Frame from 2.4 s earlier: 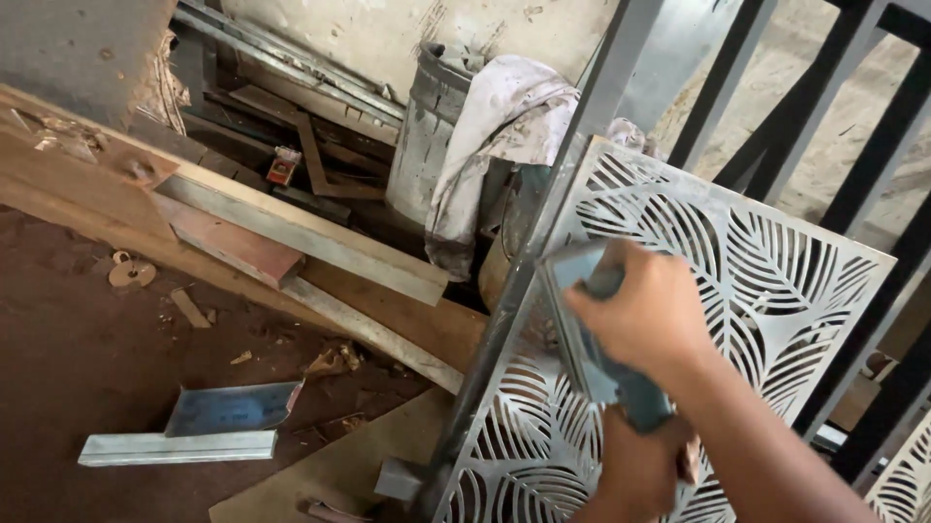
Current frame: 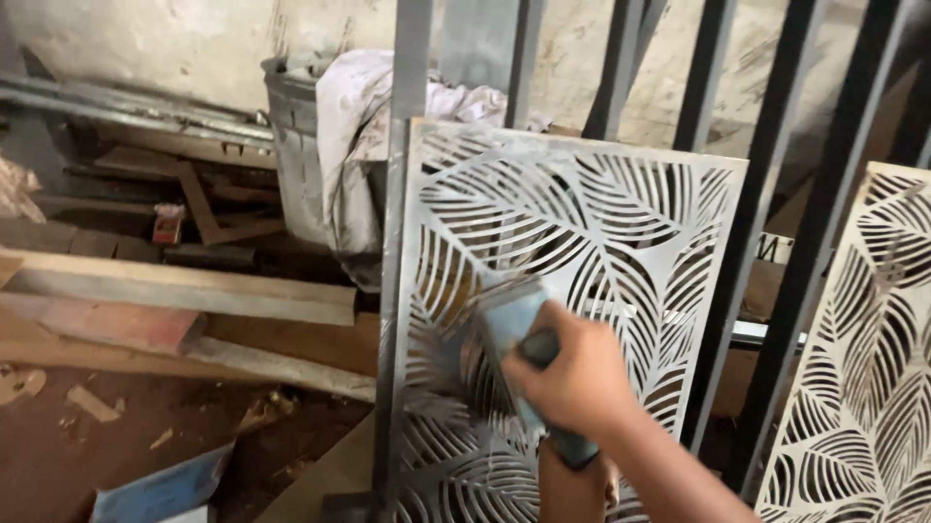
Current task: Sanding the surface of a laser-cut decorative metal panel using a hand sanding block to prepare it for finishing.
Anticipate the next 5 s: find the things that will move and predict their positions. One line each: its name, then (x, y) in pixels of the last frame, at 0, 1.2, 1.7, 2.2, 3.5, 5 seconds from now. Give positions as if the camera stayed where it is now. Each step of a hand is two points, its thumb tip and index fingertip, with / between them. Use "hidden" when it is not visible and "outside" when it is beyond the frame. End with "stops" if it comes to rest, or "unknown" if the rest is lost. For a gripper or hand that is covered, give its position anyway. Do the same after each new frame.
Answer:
blue handheld electric sander: (535, 363) (476, 273) (500, 271) (524, 268) (503, 254) (538, 286)
left hand: (618, 457)/(604, 472) (543, 360)/(531, 371) (567, 367)/(551, 387) (582, 365)/(567, 384) (563, 352)/(547, 365) (584, 387)/(572, 398)
right hand: (517, 357)/(536, 348) (451, 194)/(483, 204) (479, 198)/(510, 203) (514, 193)/(542, 204) (505, 182)/(532, 190) (545, 220)/(568, 230)

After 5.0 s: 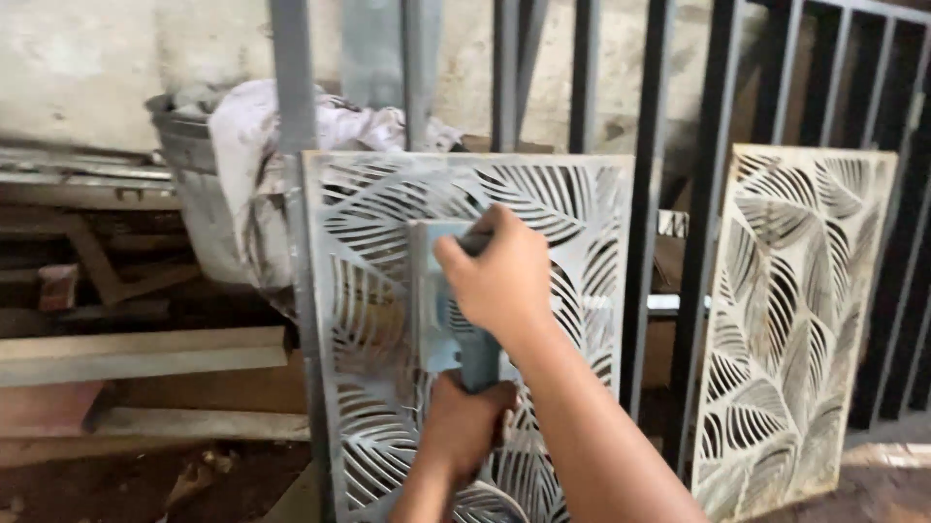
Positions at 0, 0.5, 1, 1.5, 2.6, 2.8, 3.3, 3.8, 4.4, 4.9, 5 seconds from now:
blue handheld electric sander: (457, 305) (599, 313) (580, 313) (554, 316) (568, 302) (606, 292) (546, 302) (565, 292) (584, 282) (550, 286) (563, 291)
left hand: (516, 395)/(504, 408) (627, 406)/(618, 412) (619, 406)/(604, 411) (592, 406)/(578, 419) (620, 388)/(610, 400) (646, 383)/(634, 389) (601, 391)/(589, 406) (614, 377)/(603, 390) (628, 370)/(617, 382) (605, 372)/(592, 392) (617, 376)/(605, 391)
right hand: (452, 241)/(478, 247) (609, 257)/(625, 272) (591, 259)/(614, 277) (569, 255)/(589, 274) (571, 243)/(590, 253) (616, 235)/(634, 249) (553, 250)/(571, 260) (573, 235)/(592, 246) (591, 224)/(614, 238) (553, 230)/(575, 242) (567, 233)/(586, 241)

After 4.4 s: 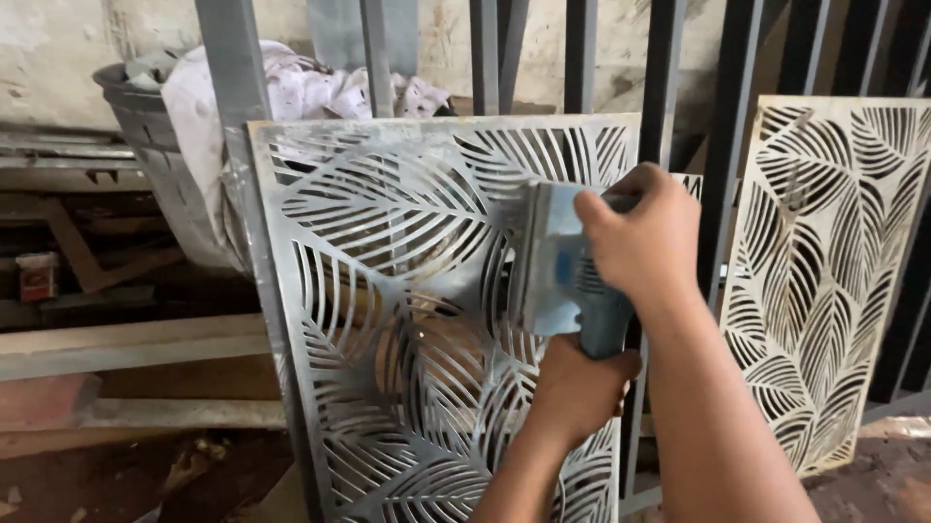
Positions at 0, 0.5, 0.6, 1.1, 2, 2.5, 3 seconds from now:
blue handheld electric sander: (579, 267) (539, 274) (555, 278) (535, 235) (647, 225) (621, 388) (614, 507)
left hand: (629, 366)/(617, 379) (603, 368)/(589, 391) (617, 371)/(603, 389) (584, 334)/(577, 340) (671, 316)/(652, 324) (628, 485)/(611, 473) outside
right hand: (586, 201)/(613, 216) (540, 210)/(567, 222) (558, 212)/(580, 220) (542, 160)/(566, 165) (685, 156)/(693, 169) (689, 357)/(691, 376) (675, 494)/(676, 514)

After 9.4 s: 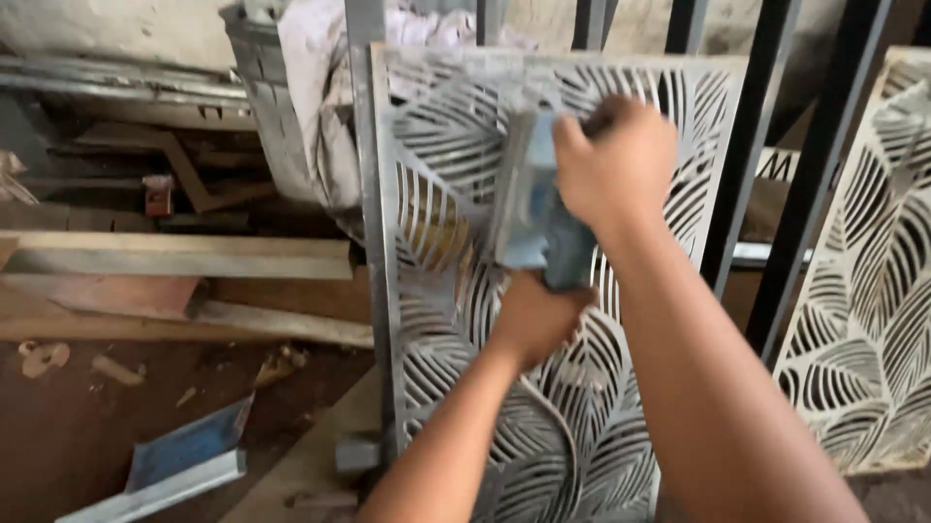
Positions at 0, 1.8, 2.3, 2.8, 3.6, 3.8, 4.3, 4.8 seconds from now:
blue handheld electric sander: (547, 200) (449, 401) (512, 434) (556, 435) (563, 298) (564, 341) (569, 341) (581, 341)
right hand: (568, 127)/(589, 155) (421, 434)/(447, 419) (502, 450)/(528, 460) (564, 421)/(586, 447) (578, 246)/(597, 275) (580, 291)/(589, 315) (582, 303)/(589, 334) (605, 298)/(614, 334)

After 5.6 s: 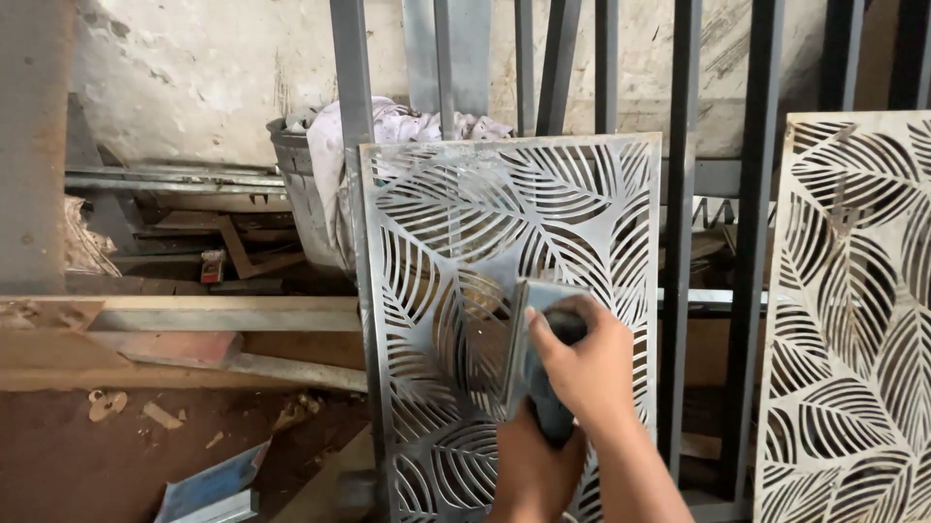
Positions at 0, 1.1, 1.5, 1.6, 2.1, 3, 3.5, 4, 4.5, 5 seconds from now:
blue handheld electric sander: (541, 359) (482, 196) (495, 204) (498, 193) (487, 203) (481, 204) (468, 191) (379, 200) (517, 196) (669, 194)
left hand: (581, 422)/(560, 402) (535, 264)/(531, 277) (539, 263)/(533, 273) (542, 258)/(539, 266) (531, 269)/(525, 275) (534, 273)/(530, 277) (513, 266)/(509, 277) (443, 266)/(448, 274) (562, 268)/(552, 275) (702, 268)/(672, 275)
right hand: (533, 311)/(546, 320) (467, 161)/(476, 129) (481, 157)/(492, 123) (483, 155)/(492, 114) (478, 159)/(489, 122) (468, 168)/(475, 125) (452, 163)/(465, 121) (349, 171)/(357, 126) (507, 155)/(520, 117) (685, 153)/(710, 123)

